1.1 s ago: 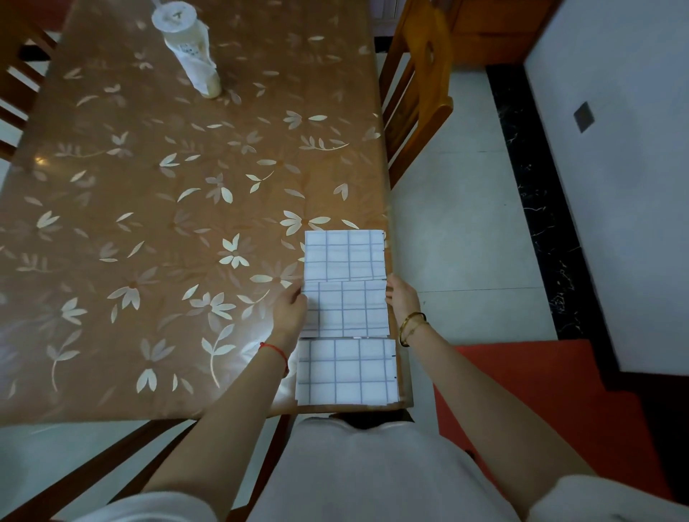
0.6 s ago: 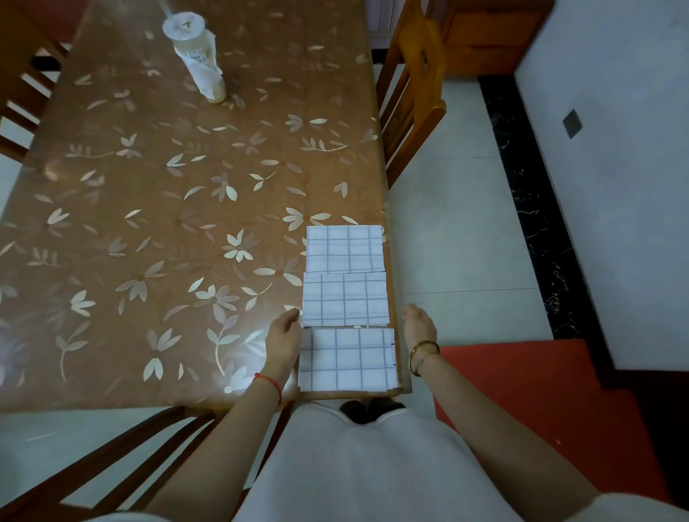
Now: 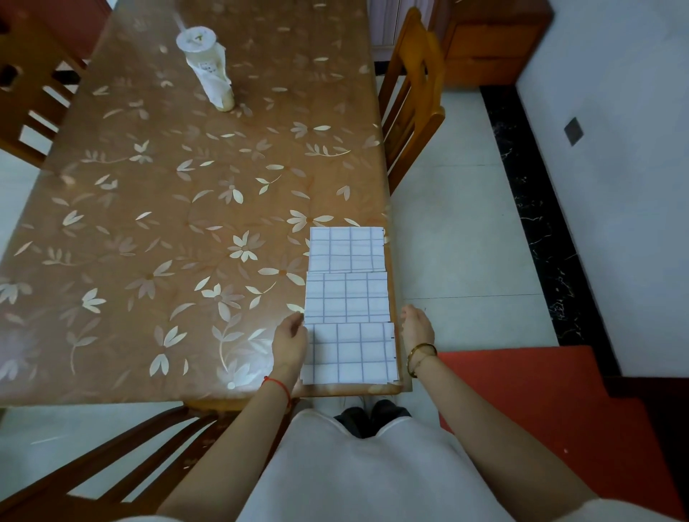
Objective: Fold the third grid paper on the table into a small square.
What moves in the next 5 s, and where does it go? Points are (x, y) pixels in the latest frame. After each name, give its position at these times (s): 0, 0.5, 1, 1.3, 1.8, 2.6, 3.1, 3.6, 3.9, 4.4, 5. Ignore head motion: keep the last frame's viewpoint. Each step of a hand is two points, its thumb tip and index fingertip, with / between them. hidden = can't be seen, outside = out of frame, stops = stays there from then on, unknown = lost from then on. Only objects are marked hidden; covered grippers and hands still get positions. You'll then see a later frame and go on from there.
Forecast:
left hand: (302, 331)/(305, 316) (312, 269)/(311, 255) (307, 300)/(315, 300) (304, 310)/(315, 297) (308, 334)/(318, 318) (313, 270)/(312, 254) (323, 285)/(316, 256) (318, 278)/(318, 260) (311, 285)/(309, 266) (308, 293)/(317, 271) (305, 335)/(322, 313)
right hand: (408, 306)/(396, 316) (384, 255)/(383, 262) (394, 278)/(382, 291) (402, 288)/(391, 296) (402, 311)/(386, 320) (388, 258)/(381, 271) (377, 255)/(378, 241) (382, 266)/(380, 240) (388, 266)/(388, 256) (391, 278)/(390, 268) (401, 318)/(389, 315)

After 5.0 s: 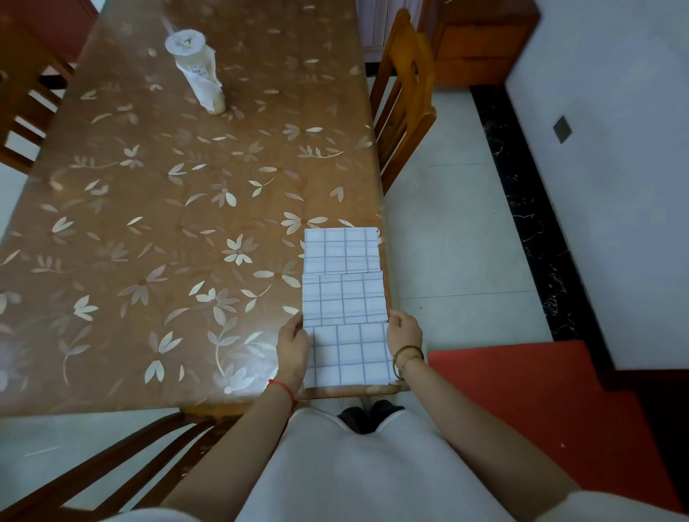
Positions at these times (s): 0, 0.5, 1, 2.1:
left hand: (302, 337)/(318, 315) (301, 346)/(317, 327) (302, 332)/(309, 311) (303, 272)/(317, 270)
right hand: (397, 318)/(385, 315) (403, 341)/(398, 343) (401, 308)/(397, 301) (387, 255)/(374, 261)

